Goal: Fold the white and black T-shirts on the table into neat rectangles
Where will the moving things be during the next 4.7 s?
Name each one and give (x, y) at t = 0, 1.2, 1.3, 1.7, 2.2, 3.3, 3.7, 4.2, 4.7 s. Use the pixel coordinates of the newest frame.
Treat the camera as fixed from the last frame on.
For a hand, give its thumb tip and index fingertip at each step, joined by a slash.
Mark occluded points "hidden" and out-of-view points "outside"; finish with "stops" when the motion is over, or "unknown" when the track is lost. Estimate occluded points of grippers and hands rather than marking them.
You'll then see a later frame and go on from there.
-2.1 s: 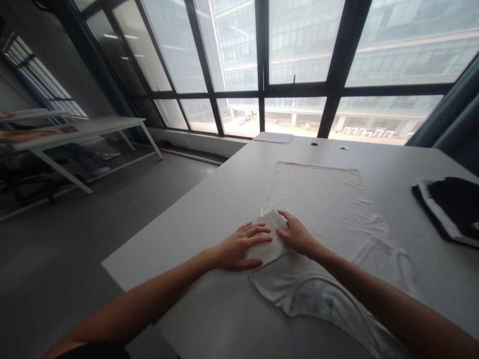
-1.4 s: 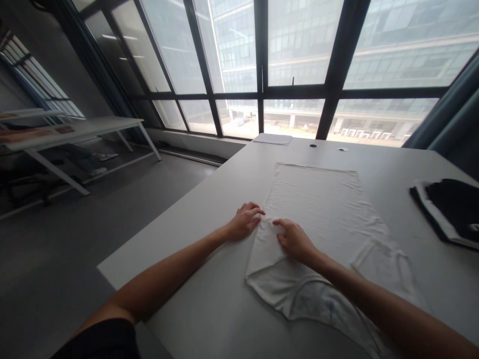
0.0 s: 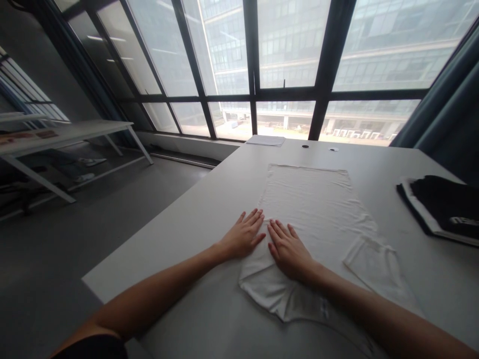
left hand: (263, 236)/(265, 218) (270, 252)/(275, 226) (270, 253)/(274, 226) (271, 248)/(273, 224) (272, 247)/(276, 222) (283, 242)/(280, 218) (283, 243)/(279, 219) unknown
right hand: (270, 244)/(267, 225) (273, 244)/(267, 225) (274, 243)/(268, 224) (281, 238)/(274, 219) (274, 236)/(272, 219) (360, 248)/(363, 230) stops

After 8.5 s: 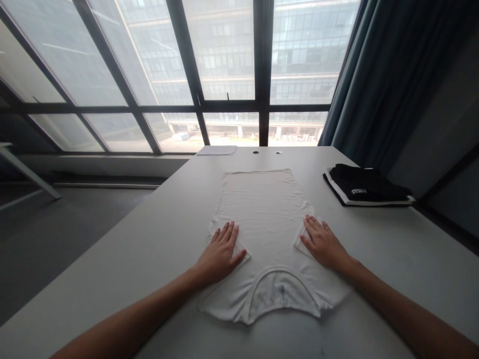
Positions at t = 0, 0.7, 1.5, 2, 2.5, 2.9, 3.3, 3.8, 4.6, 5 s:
white T-shirt: (266, 236) (266, 236) (266, 236) (266, 236) (268, 237) (267, 219) (264, 214) (264, 213) (264, 203) (263, 203)
left hand: (245, 251)/(238, 227) (245, 250)/(238, 227) (246, 252)/(242, 227) (218, 339)/(224, 306) (219, 302)/(220, 305) (222, 229)/(221, 235) (228, 216)/(224, 222) (223, 225)/(223, 222) (226, 205)/(227, 201) (233, 205)/(237, 197)

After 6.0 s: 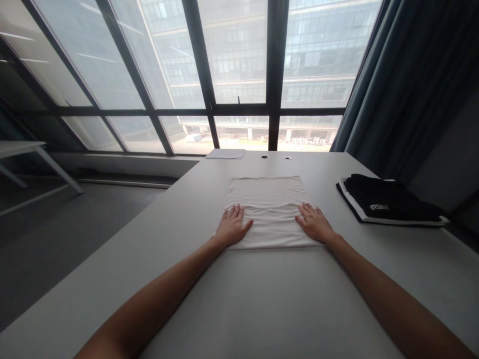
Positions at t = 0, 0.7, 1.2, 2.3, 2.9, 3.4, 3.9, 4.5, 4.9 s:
white T-shirt: (270, 213) (271, 213) (271, 211) (270, 215) (271, 236) (272, 236) (271, 229) stops
left hand: (252, 220)/(243, 207) (231, 211)/(229, 211) (230, 205)/(229, 206) (247, 228)/(247, 214) (225, 226)/(220, 228) (230, 225)/(230, 223) (227, 218)/(230, 217) (253, 244)/(258, 229) (253, 243)/(258, 227)
right hand: (297, 217)/(299, 206) (309, 206)/(308, 207) (307, 199)/(307, 200) (300, 224)/(297, 212) (317, 228)/(319, 232) (313, 226)/(314, 228) (312, 218)/(312, 220) (300, 238)/(294, 227) (344, 275)/(353, 276)

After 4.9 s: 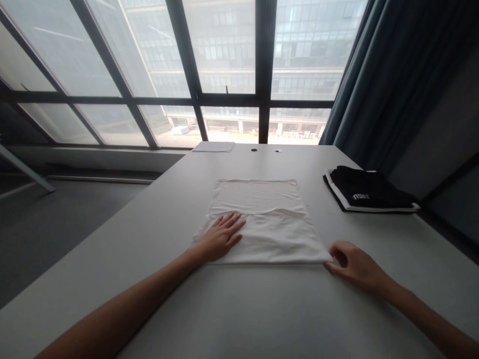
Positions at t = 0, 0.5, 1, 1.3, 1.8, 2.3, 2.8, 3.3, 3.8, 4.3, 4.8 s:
right hand: (327, 261)/(335, 261) (336, 256)/(328, 248) (281, 225)/(283, 210) (283, 225)/(281, 210) (290, 225)/(291, 213) (291, 225)/(292, 213) (291, 225)/(292, 212) (289, 224)/(287, 212) (280, 235)/(276, 225) (281, 236)/(278, 225) (299, 224)/(295, 213)

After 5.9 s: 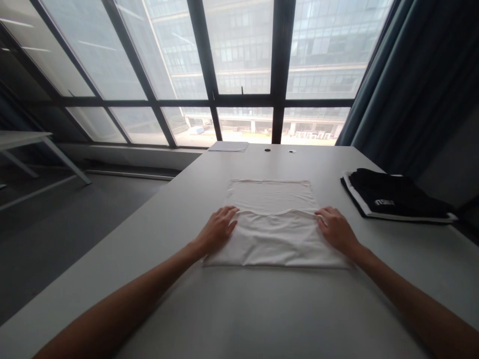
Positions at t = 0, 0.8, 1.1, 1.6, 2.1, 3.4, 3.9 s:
white T-shirt: (273, 222) (275, 223) (275, 223) (274, 225) (274, 225) (278, 238) (277, 216)
left hand: (237, 221)/(241, 210) (219, 264)/(229, 257) (208, 253)/(221, 254) (213, 250)/(221, 248) (237, 238)/(237, 219) (196, 257)/(197, 263) (235, 191)/(229, 198)
right hand: (319, 218)/(313, 215) (346, 273)/(340, 264) (355, 252)/(347, 254) (348, 259)/(342, 259) (310, 232)/(308, 217) (371, 264)/(366, 265) (323, 197)/(321, 197)

